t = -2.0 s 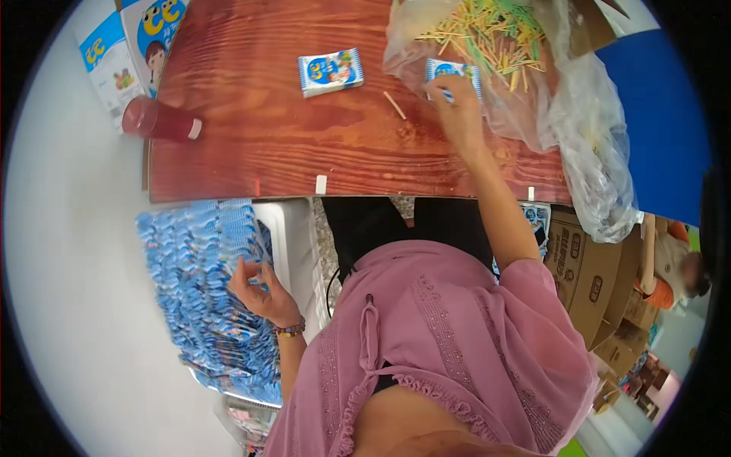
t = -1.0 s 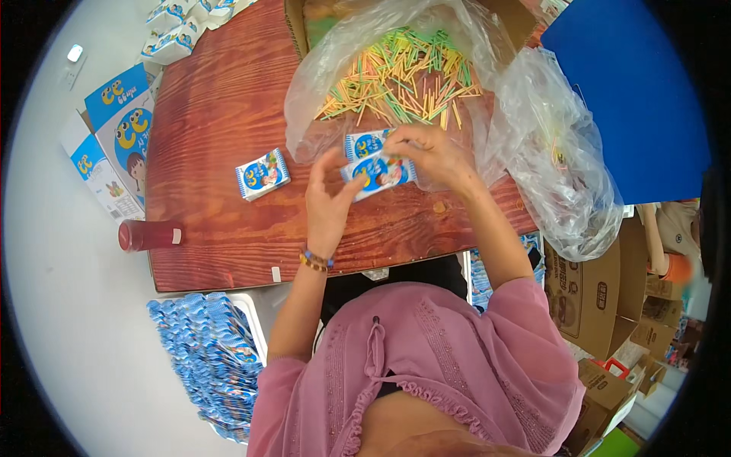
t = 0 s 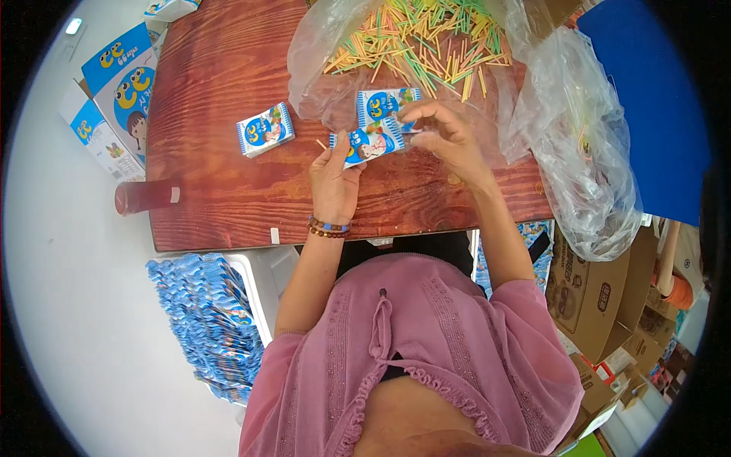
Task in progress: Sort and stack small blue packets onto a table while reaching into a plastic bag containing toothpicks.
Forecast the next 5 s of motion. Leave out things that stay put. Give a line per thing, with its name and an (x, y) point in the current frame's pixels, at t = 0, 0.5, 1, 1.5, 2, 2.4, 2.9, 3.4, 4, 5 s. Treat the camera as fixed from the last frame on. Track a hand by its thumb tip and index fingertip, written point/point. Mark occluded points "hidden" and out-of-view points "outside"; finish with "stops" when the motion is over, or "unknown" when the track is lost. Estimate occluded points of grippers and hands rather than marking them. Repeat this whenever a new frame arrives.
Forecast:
small blue and white packet: (368, 142) (358, 157) (351, 171) (350, 171) (349, 170) (352, 169) (358, 169) (358, 157) (361, 154) (359, 136)
bunch of green and orange sticks: hidden hidden hidden hidden (381, 27) (411, 22) (423, 68) (439, 64) (457, 60) (372, 108)
left hand: (341, 137)/(350, 134) (333, 154)/(345, 154) (326, 167)/(339, 168) (326, 167)/(339, 168) (327, 166)/(337, 167) (329, 167)/(339, 162) (334, 167)/(345, 165) (333, 155)/(345, 155) (337, 154)/(348, 155) (333, 135)/(351, 129)
right hand: (412, 140)/(410, 130) (391, 152)/(381, 148) (346, 43)/(360, 37) (362, 42)/(366, 37) (370, 35)/(376, 35) (402, 33)/(400, 28) (421, 66)/(420, 62) (434, 55)/(427, 55) (455, 47)/(446, 46) (390, 102)/(372, 94)

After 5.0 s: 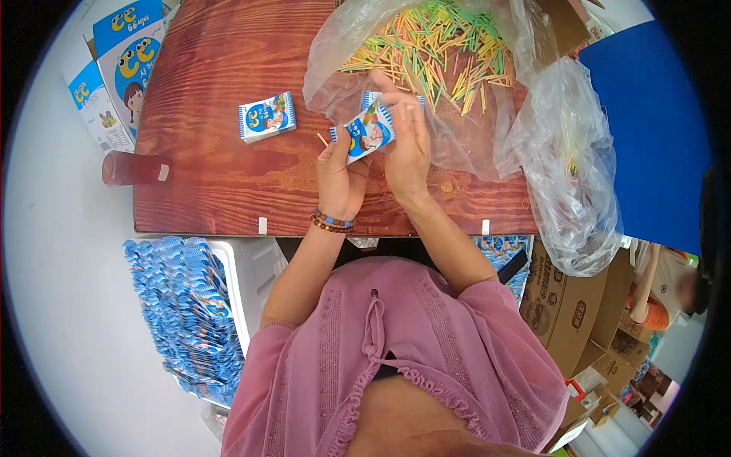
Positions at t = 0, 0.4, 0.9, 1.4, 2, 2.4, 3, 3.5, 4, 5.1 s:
small blue and white packet: (365, 134) (347, 125) (308, 147) (287, 158) (281, 150) (274, 135) stops
small blue and white packet: (391, 107) (391, 107) (391, 107) (391, 107) (391, 107) (391, 107) (403, 98) (374, 131) (367, 146) (354, 160)
left hand: (339, 130)/(357, 127) (319, 132)/(339, 118) (312, 157)/(311, 145) (285, 161)/(288, 153) (274, 152)/(283, 154) (269, 136)/(258, 134) (324, 142)/(315, 128) (361, 126)/(362, 123) (344, 138)/(350, 136) (329, 155)/(339, 154)
right hand: (405, 104)/(387, 95) (369, 128)/(368, 105) (320, 140)/(318, 144) (328, 145)/(333, 137) (330, 133)/(325, 122) (416, 87)/(420, 76) (416, 97)/(416, 90) (392, 125)/(391, 123) (385, 135)/(391, 144) (454, 77)/(468, 81)

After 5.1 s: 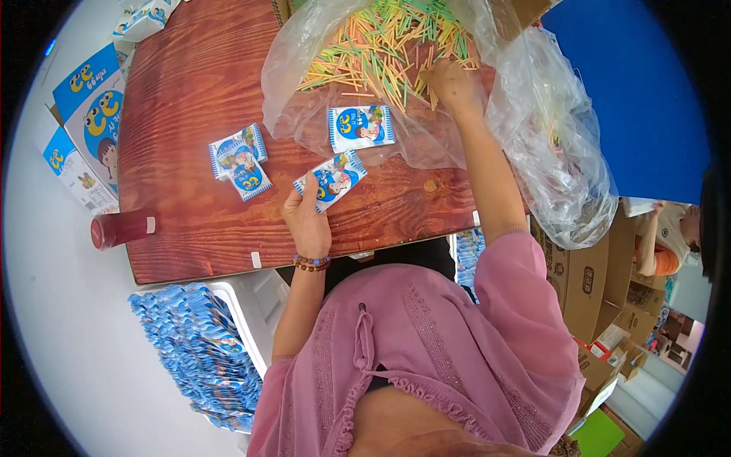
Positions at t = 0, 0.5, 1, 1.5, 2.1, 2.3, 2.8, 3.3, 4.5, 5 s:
small blue and white packet: (331, 179) (328, 178) (329, 177) (333, 175) (341, 164) (345, 153) (357, 135) (357, 133) (363, 128) (341, 139)
bunch of yellow sticks: hidden hidden hidden (429, 54) (420, 70) (436, 72) (407, 101) (402, 105) hidden hidden
left hand: (307, 178)/(316, 175) (305, 178)/(314, 175) (307, 177)/(314, 172) (310, 175)/(315, 170) (316, 163)/(325, 156) (322, 149)/(335, 144) (327, 134)/(340, 129) (326, 135)/(338, 127) (330, 132)/(344, 120) (315, 144)/(330, 133)
right hand: (419, 71)/(434, 72) (396, 69)/(410, 64) (394, 70)/(399, 67) (419, 60)/(413, 54) (420, 70)/(415, 69) (438, 64)/(424, 64) (420, 94)/(405, 82) (401, 100)/(390, 92) (394, 95)/(367, 85) (423, 81)/(431, 80)

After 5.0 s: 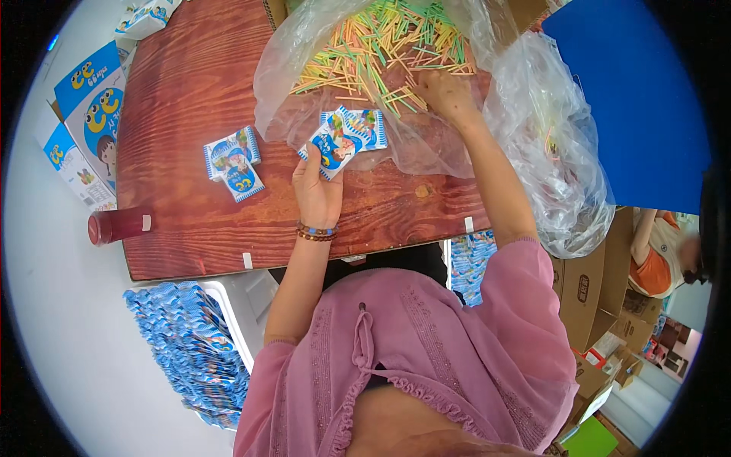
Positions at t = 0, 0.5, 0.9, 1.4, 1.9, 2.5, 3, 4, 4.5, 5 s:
small blue and white packet: (332, 143) (329, 145) (330, 146) (304, 159) (280, 167) (276, 185) (244, 176) (242, 180) stops
small blue and white packet: (361, 128) (361, 128) (361, 128) (361, 128) (361, 128) (361, 128) (361, 128) (355, 125) (346, 144) (331, 160)
few pale pink sticks: hidden (414, 75) (368, 106) (316, 137) hidden hidden hidden hidden hidden hidden
left hand: (307, 147)/(323, 137) (304, 149)/(320, 138) (305, 149)/(320, 139) (278, 161)/(293, 148) (259, 172)/(275, 152) (241, 198)/(233, 180) (244, 180)/(235, 175) (254, 186)/(232, 175) (326, 153)/(315, 139) (318, 158)/(321, 153)
right hand: (418, 85)/(427, 84) (417, 87)/(423, 90) (365, 113)/(364, 110) (321, 157)/(310, 149) (304, 155)/(291, 151) (287, 179)/(287, 178) (253, 169)/(261, 172) (367, 119)/(372, 107) (363, 131)/(356, 121) (347, 153)/(346, 152)

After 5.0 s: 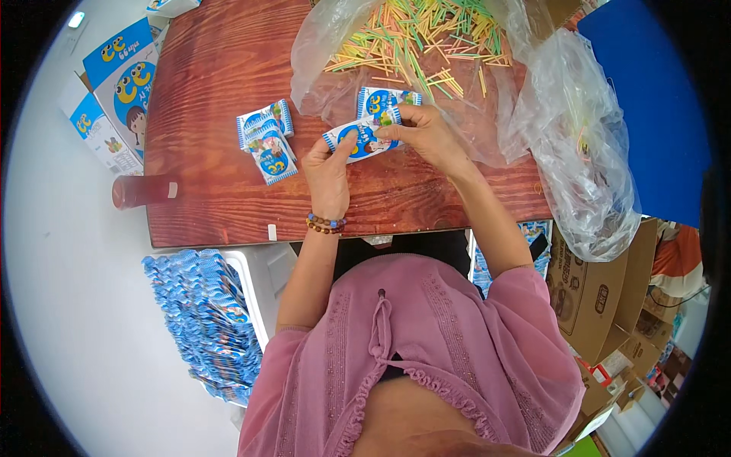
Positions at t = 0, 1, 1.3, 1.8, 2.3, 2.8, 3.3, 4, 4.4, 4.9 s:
small blue and white packet: (364, 137) (376, 146) (356, 150) (352, 159) (345, 163) (353, 165) (365, 168) (354, 166) stops
bunch of yellow and green sticks: hidden hidden hidden hidden hidden (452, 17) (441, 29) hidden hidden hidden
left hand: (351, 134)/(354, 130) (345, 145)/(359, 145) (324, 161)/(337, 160) (321, 176)/(333, 177) (322, 176)/(333, 177) (326, 175)/(337, 175) stops
right hand: (381, 132)/(380, 131) (382, 167)/(370, 159) (405, 90)/(396, 89) (415, 22)/(432, 25) (419, 20)/(424, 24) (443, 25)/(439, 28) (440, 37)/(440, 30) (428, 52)/(428, 36) (437, 53)/(435, 35) (439, 54)/(439, 44)

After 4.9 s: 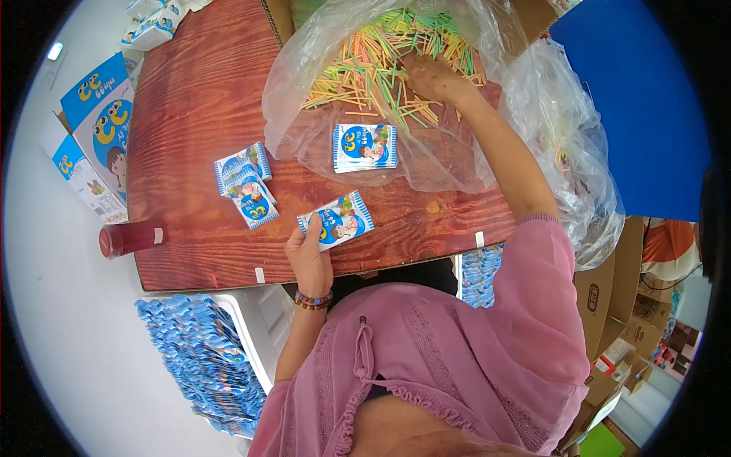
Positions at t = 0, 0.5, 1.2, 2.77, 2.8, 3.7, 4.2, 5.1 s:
small blue and white packet: (337, 221) (337, 220) (338, 219) (349, 166) (352, 164) (358, 158) (348, 167) (346, 175)
bunch of yellow and green sticks: hidden (422, 66) hidden (417, 97) (418, 100) (394, 139) hidden hidden
right hand: (413, 79)/(412, 69) (422, 74)/(424, 70) (421, 99)/(417, 73) (426, 78)/(418, 76) (427, 82)/(418, 79) (403, 133)/(392, 126) (444, 95)/(441, 90) (422, 89)/(425, 84)

